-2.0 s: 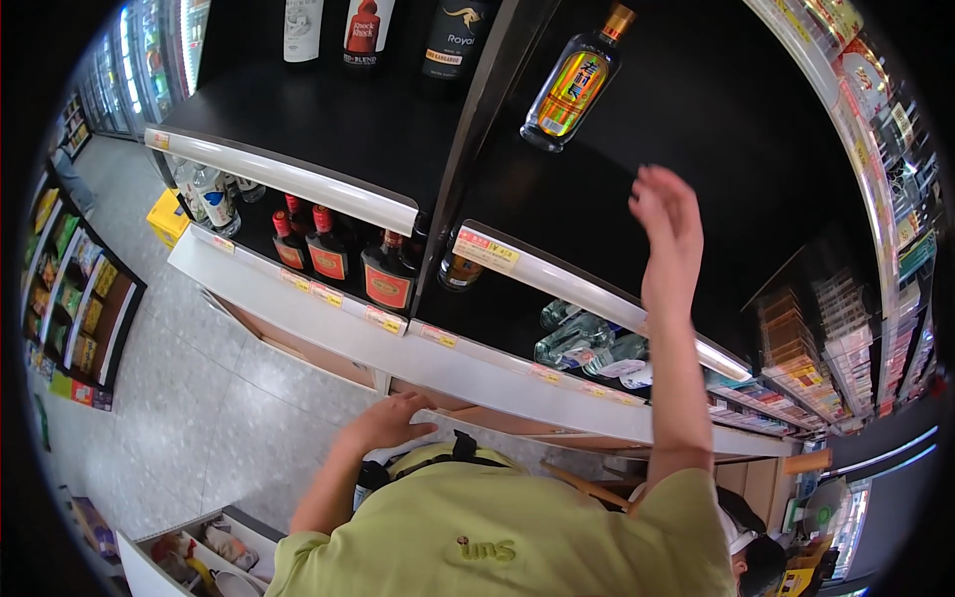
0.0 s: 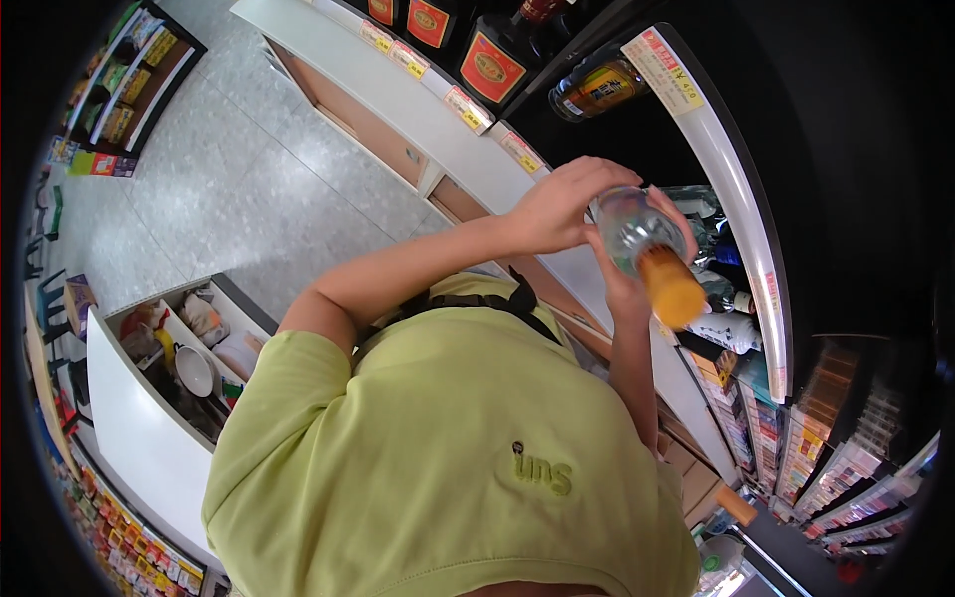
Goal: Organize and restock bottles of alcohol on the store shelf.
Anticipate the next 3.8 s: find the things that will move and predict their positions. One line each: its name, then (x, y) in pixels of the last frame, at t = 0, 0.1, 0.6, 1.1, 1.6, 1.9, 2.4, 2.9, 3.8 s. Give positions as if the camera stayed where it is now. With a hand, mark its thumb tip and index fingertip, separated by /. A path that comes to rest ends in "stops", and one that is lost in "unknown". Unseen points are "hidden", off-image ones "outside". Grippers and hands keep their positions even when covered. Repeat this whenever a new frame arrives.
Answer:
clear liquor bottle with gold cap and yellow label: (639, 239) (626, 211) (616, 144) (617, 128) (597, 122) (587, 120) (587, 120) (582, 119) (575, 109)
left hand: (614, 233)/(638, 184) (610, 213)/(625, 170) (610, 185)/(611, 148) (600, 166)/(588, 121) (565, 152)/(556, 107) (528, 156)/(533, 118) (485, 166)/(496, 147) (480, 164)/(493, 144) (467, 212)/(480, 195)
right hand: (587, 234)/(666, 204) (581, 215)/(651, 181) (581, 164)/(632, 134) (586, 130)/(633, 111) (569, 109)/(623, 102) (564, 107)/(620, 103) (560, 109)/(621, 107) (555, 123)/(606, 123) (550, 213)/(584, 206)

